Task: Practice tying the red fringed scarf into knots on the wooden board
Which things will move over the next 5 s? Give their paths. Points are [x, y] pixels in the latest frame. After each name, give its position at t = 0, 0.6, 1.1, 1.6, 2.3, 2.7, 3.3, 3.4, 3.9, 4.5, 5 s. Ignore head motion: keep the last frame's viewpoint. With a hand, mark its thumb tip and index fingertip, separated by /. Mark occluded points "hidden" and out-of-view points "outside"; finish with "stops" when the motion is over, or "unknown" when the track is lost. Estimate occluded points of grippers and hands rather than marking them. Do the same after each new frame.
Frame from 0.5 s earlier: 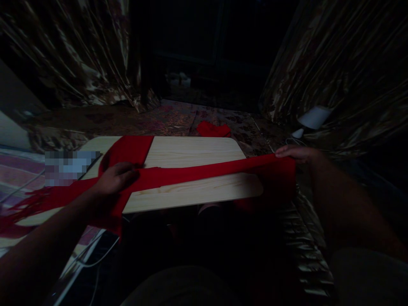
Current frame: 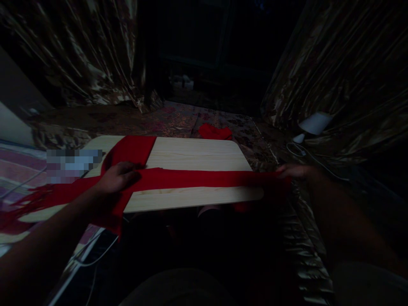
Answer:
red fringed scarf: [169, 178] [170, 176] [165, 177] [180, 178] [184, 175] [183, 177] [184, 176] [185, 176] [183, 175] stops
left hand: [138, 173]/[140, 169] [138, 173]/[139, 171] [142, 175]/[142, 170] [171, 176]/[177, 168] [177, 171]/[174, 170] [177, 172]/[174, 171] [177, 172]/[173, 172] [177, 172]/[173, 173] [177, 170]/[173, 173] [174, 168]/[170, 174] [174, 168]/[170, 174]
right hand: [276, 180]/[274, 180] [266, 163]/[268, 165] [219, 176]/[218, 173] [216, 177]/[216, 175] [218, 170]/[223, 171] [237, 177]/[243, 175] [242, 177]/[249, 177] [245, 178]/[249, 177] [260, 181]/[254, 179] [266, 159]/[268, 156] [264, 150]/[262, 151]

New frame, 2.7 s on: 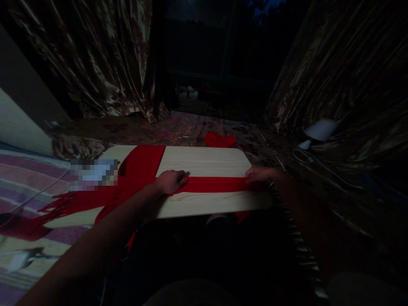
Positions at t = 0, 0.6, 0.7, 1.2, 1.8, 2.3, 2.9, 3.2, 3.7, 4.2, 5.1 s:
red fringed scarf: [193, 184] [193, 184] [194, 184] [192, 183] [191, 182] [191, 180] [193, 183] [192, 182] [192, 184] [193, 183] [181, 183]
left hand: [187, 180]/[183, 179] [187, 180]/[183, 180] [187, 180]/[182, 180] [187, 178]/[183, 181] [184, 176]/[180, 181] [185, 176]/[180, 182] [184, 176]/[179, 182] [184, 174]/[177, 181] [184, 174]/[180, 177] [183, 181]/[182, 176] [173, 194]/[167, 176]
right hand: [246, 185]/[251, 184] [251, 185]/[257, 185] [253, 186]/[257, 185] [269, 189]/[263, 188] [274, 167]/[276, 164] [272, 158]/[270, 159] [278, 187]/[278, 185] [283, 184]/[280, 182] unknown

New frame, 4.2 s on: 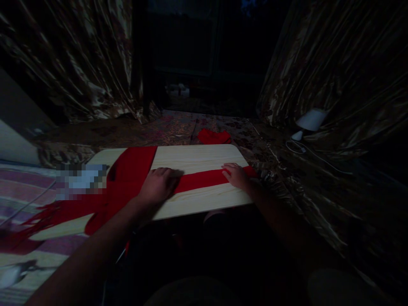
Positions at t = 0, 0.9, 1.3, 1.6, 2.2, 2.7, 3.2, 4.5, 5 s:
red fringed scarf: [186, 182] [174, 182] [173, 183] [179, 182] [184, 182] [177, 183] [174, 182] [164, 179] [164, 171]
left hand: [176, 181]/[174, 175] [166, 194]/[159, 176] [166, 194]/[158, 177] [168, 194]/[171, 179] [179, 200]/[181, 184] [173, 199]/[169, 180] [175, 196]/[165, 177] [141, 184]/[137, 173] [147, 180]/[146, 170]
right hand: [224, 172]/[221, 169] [219, 168]/[220, 169] [218, 172]/[218, 169] [218, 183]/[216, 183] [215, 189]/[207, 177] [230, 176]/[219, 170] [227, 162]/[222, 146] [219, 171]/[217, 168] [238, 147]/[233, 141]

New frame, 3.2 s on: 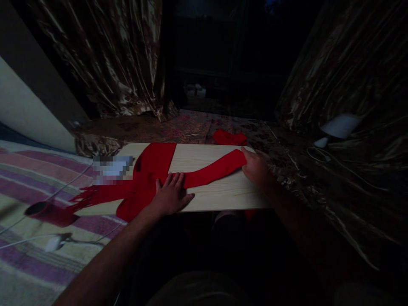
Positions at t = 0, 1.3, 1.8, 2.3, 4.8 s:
red fringed scarf: [193, 179] [183, 175] [184, 167] [184, 171] [180, 175]
left hand: [193, 193]/[184, 173] [163, 177]/[159, 167] [169, 174]/[167, 165] [174, 176]/[171, 165] [166, 175]/[166, 168]
right hand: [245, 164]/[241, 148] [235, 173]/[234, 170] [257, 151]/[253, 144] [261, 158]/[262, 153] [272, 173]/[273, 169]

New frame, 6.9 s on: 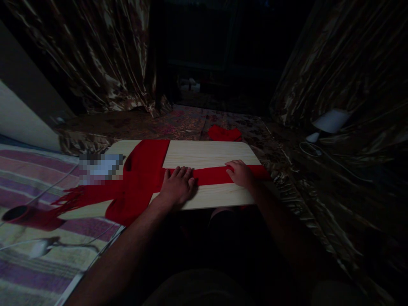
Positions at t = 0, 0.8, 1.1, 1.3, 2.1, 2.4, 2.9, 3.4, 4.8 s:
red fringed scarf: [163, 177] [174, 178] stops
left hand: [193, 179]/[192, 169] [209, 179]/[208, 173] [207, 173]/[207, 173] [205, 172]/[205, 175] [205, 172]/[203, 174] [204, 172]/[202, 174] [204, 170]/[202, 173] [204, 168]/[201, 170] [211, 178]/[209, 166]
right hand: [227, 170]/[223, 166] [251, 181]/[250, 179] [267, 181]/[266, 179] [272, 177]/[273, 177] [277, 178]/[273, 177] [276, 176]/[269, 175] [267, 169]/[272, 174] [265, 162]/[275, 168] [217, 178]/[219, 165]

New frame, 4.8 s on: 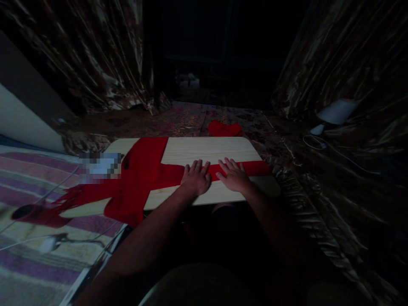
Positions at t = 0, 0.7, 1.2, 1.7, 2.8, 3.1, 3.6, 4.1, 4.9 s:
red fringed scarf: [171, 175] [151, 175] [151, 176] [150, 176] [192, 173] [193, 172] [193, 173] [192, 172] [187, 167]
left hand: [210, 174]/[208, 162] [190, 181]/[185, 165] [190, 181]/[186, 166] [185, 176]/[187, 167] [186, 177]/[187, 167] [186, 177]/[187, 166] [185, 177]/[187, 166] [185, 177]/[184, 164] [191, 176]/[181, 160]
right hand: [216, 174]/[219, 161] [224, 171]/[226, 159] [203, 178]/[202, 165] [205, 177]/[204, 165] unknown

